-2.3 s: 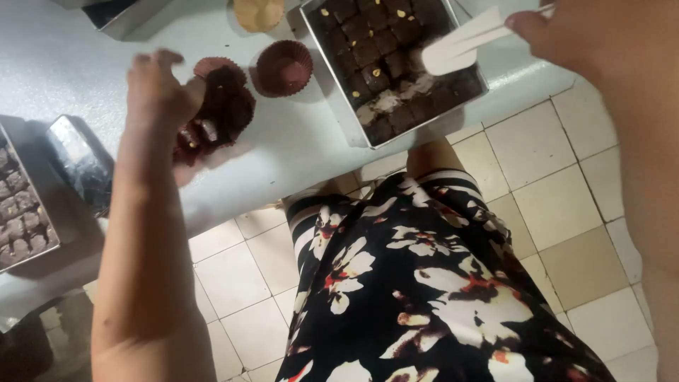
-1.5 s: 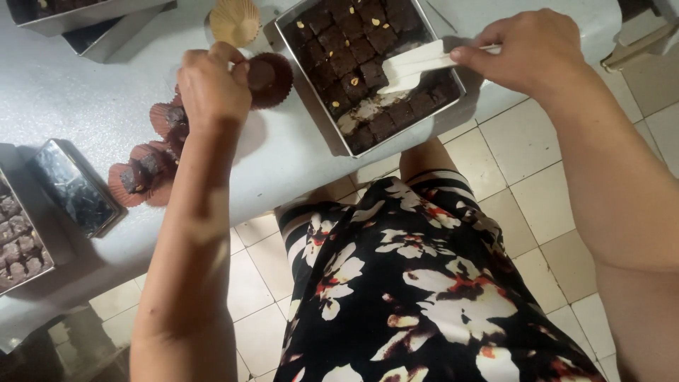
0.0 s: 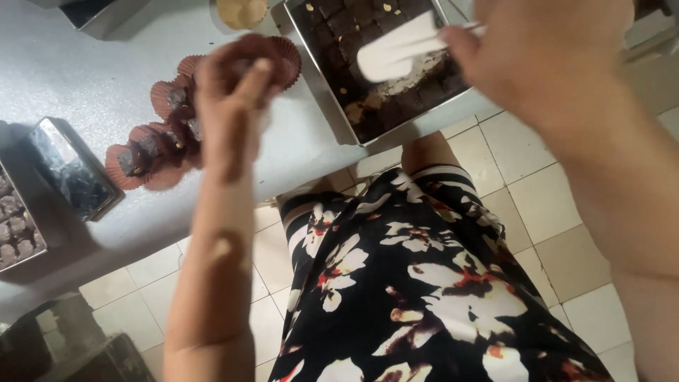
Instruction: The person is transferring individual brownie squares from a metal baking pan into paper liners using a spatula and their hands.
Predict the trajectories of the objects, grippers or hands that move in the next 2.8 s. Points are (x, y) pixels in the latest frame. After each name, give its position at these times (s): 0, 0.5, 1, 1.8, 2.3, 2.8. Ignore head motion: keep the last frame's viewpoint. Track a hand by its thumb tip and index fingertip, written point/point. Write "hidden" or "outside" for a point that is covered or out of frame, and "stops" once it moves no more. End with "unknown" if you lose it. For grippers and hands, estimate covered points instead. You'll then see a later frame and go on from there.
white spatula: (408, 46) (411, 46) (414, 46) (411, 62) (408, 65) (406, 48)
brown paper liner: (253, 62) (79, 90) (129, 118) (146, 103) stops
brownie square: hidden (75, 99) (107, 103) (151, 109) stops
brown paper liner: hidden hidden hidden (270, 69) (269, 58) (327, 62)
brownie square: (363, 74) (363, 74) (363, 74) (360, 76) (360, 76) (349, 59)
left hand: (266, 66)/(248, 46) (107, 115)/(74, 90) (141, 126)/(166, 111) (242, 64)/(245, 56) (251, 71)/(238, 66) (314, 91)/(305, 57)
right hand: (452, 30)/(497, 39) (368, 88)/(368, 56) (464, 16)/(516, 23) (433, 51)/(465, 47) (430, 59)/(467, 54) (441, 44)/(480, 40)

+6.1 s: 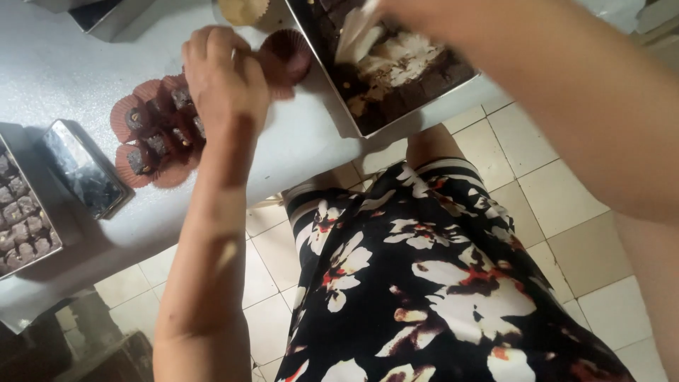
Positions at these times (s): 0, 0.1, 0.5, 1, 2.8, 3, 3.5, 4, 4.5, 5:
white spatula: hidden (385, 35) (387, 64) (419, 57) hidden (465, 47) (459, 3) outside outside (440, 17)
square metal brownie pan: (382, 48) (382, 48) (382, 48) (382, 48) (382, 48) (382, 48) (390, 34) (394, 28) (397, 34) (400, 33)
brown paper liner: (271, 74) (277, 116) (348, 155) (346, 115) (144, 163) (142, 164) (138, 169) stops
brownie square: hidden hidden (349, 83) (365, 69) hidden hidden (141, 165) stops
left hand: (240, 67)/(241, 55) (221, 93)/(264, 99) (328, 133)/(336, 129) (319, 108)/(320, 96) (108, 125)/(105, 123) (145, 117)/(136, 98) (399, 117)/(352, 90) (393, 114)/(342, 84) (387, 116)/(340, 83) (388, 117)/(346, 86)

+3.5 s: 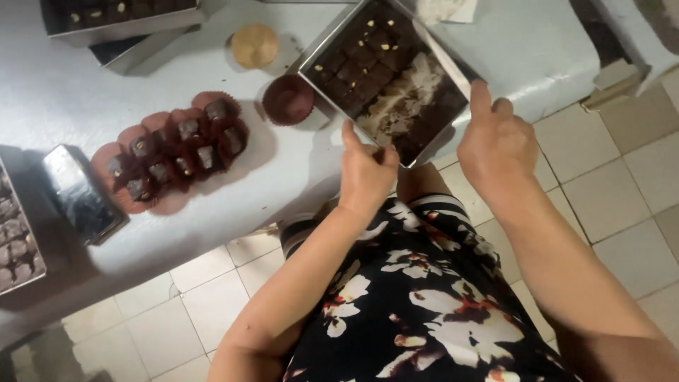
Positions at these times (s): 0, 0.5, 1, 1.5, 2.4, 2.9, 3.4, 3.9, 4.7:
white spatula: (446, 58) (437, 47) (460, 48) (430, 69) (439, 88) (443, 84) (443, 82) (449, 80) (438, 103)
square metal brownie pan: (386, 81) (390, 76) (393, 81) (395, 80) (399, 91) stops
brown paper liner: hidden hidden hidden hidden hidden (281, 108) (338, 98) (406, 98) (381, 72)
brownie square: hidden hidden hidden hidden (409, 53) (406, 51) (407, 54) (414, 45) (387, 61)
left hand: (392, 152)/(349, 127) (386, 149)/(340, 121) (381, 152)/(338, 120) (382, 152)/(344, 122) (381, 166)/(347, 143) (266, 107)/(255, 91) (319, 79)/(317, 73) (388, 81)/(389, 69) (402, 69)/(366, 57)
right hand: (480, 130)/(482, 93) (476, 114)/(469, 69) (501, 100)/(493, 75) (467, 122)/(459, 92) (470, 124)/(464, 103) (477, 118)/(472, 101) (475, 116)/(471, 98) (487, 116)/(485, 97) (476, 135)/(467, 119)

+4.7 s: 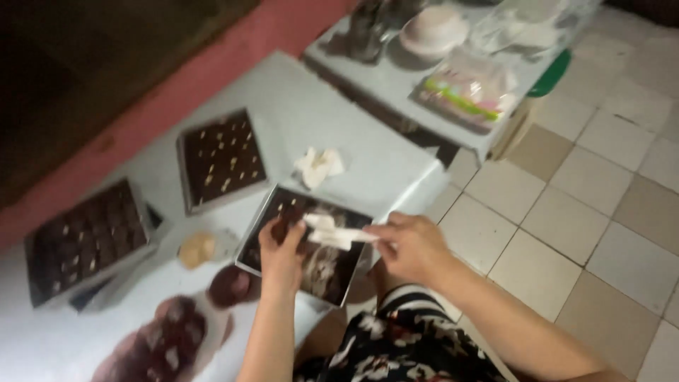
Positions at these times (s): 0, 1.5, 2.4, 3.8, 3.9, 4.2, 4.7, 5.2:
white spatula: (337, 233) (333, 228) (334, 234) (335, 225) (339, 226) (341, 222) stops
brown paper liner: (289, 228) (146, 290) (158, 285) (157, 295) stops
brownie square: (292, 218) (158, 280) hidden (162, 295) stops
brown paper liner: hidden hidden hidden hidden hidden hidden (225, 274) (209, 269)
left hand: (303, 219)/(280, 218) (139, 270)/(149, 263) (153, 269)/(158, 266) (236, 213)/(225, 214) (231, 216)/(229, 213) (216, 274)/(224, 252) (209, 275)/(201, 267) (188, 271)/(182, 254)
right hand: (375, 244)/(363, 235) (375, 242)/(369, 234) (391, 262)/(364, 234) (369, 241)/(355, 235) (374, 234)/(361, 229) (376, 230)/(363, 221) (375, 228)/(363, 220) (379, 226)/(368, 218)

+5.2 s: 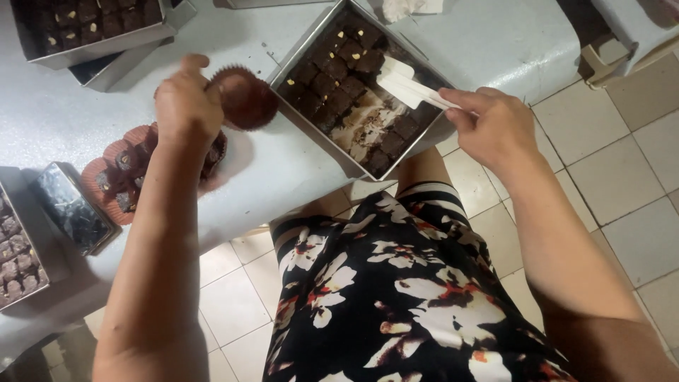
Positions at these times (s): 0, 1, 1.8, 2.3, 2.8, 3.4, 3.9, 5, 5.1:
white spatula: (411, 87) (437, 81) (386, 106) (386, 111) (352, 90) (386, 107) (392, 102) (378, 101) (376, 101)
brown paper liner: (236, 93) (354, 76) (315, 89) (150, 94) (118, 105) (136, 104) (147, 103) stops
brownie square: (369, 63) (399, 38) (328, 90) hidden hidden hidden (151, 107) stops
brown paper liner: hidden hidden hidden hidden hidden hidden (251, 98) (329, 70) (324, 73)
brownie square: hidden hidden hidden hidden hidden hidden (360, 75) (340, 75) (335, 76)
left hand: (212, 85)/(208, 63) (330, 82)/(321, 80) (340, 92)/(307, 74) (173, 107)/(145, 89) (129, 94)/(141, 108) (197, 66)/(195, 73) (240, 90)/(237, 75) (320, 76)/(306, 81) (346, 79)/(307, 79)
right hand: (453, 109)/(441, 95) (476, 122)/(474, 93) (456, 128)/(432, 116) (434, 151)/(427, 132) (401, 148)/(395, 112) (438, 147)/(415, 117) (434, 126)/(421, 113) (429, 133)/(418, 118) (427, 135)/(415, 121)

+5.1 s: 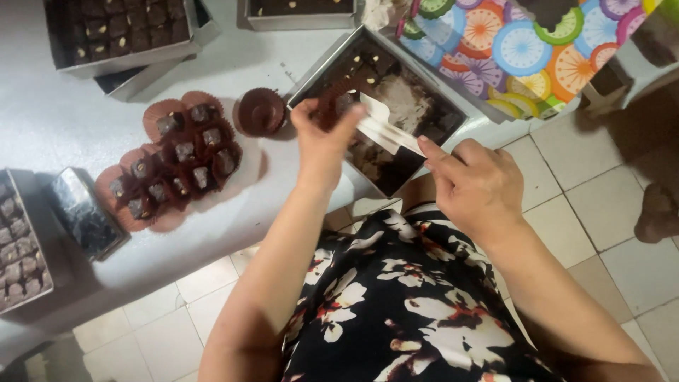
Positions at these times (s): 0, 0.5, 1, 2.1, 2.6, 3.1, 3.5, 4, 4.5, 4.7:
white spatula: (386, 128) (411, 111) (399, 141) (408, 154) (384, 141) (392, 134) (407, 129) (383, 137) (387, 130) (422, 120)
brown paper liner: (339, 101) (247, 100) (136, 129) (138, 137) stops
brownie square: (348, 103) (256, 105) hidden (142, 137) stops
brown paper liner: hidden hidden hidden (254, 115) (250, 103) (354, 154) (338, 128) (345, 107) (305, 120) (182, 124)
brownie square: hidden hidden hidden (354, 121) (354, 121) (355, 114) (371, 99) (343, 113) (303, 123) (188, 125)
left hand: (358, 106)/(320, 104) (273, 106)/(245, 94) (142, 131)/(135, 127) (239, 105)/(231, 99) (221, 90)/(225, 85) (346, 145)/(345, 129) (324, 126)/(322, 109) (313, 105)/(310, 103) (316, 125)/(284, 107) (208, 122)/(171, 110)
right hand: (433, 161)/(422, 149) (464, 152)/(461, 135) (448, 180)/(438, 158) (462, 182)/(440, 160) (427, 174)/(410, 149) (430, 159)/(417, 143) (447, 158)/(439, 140) (433, 166)/(422, 150) (449, 166)/(440, 143) (480, 159)/(471, 140)

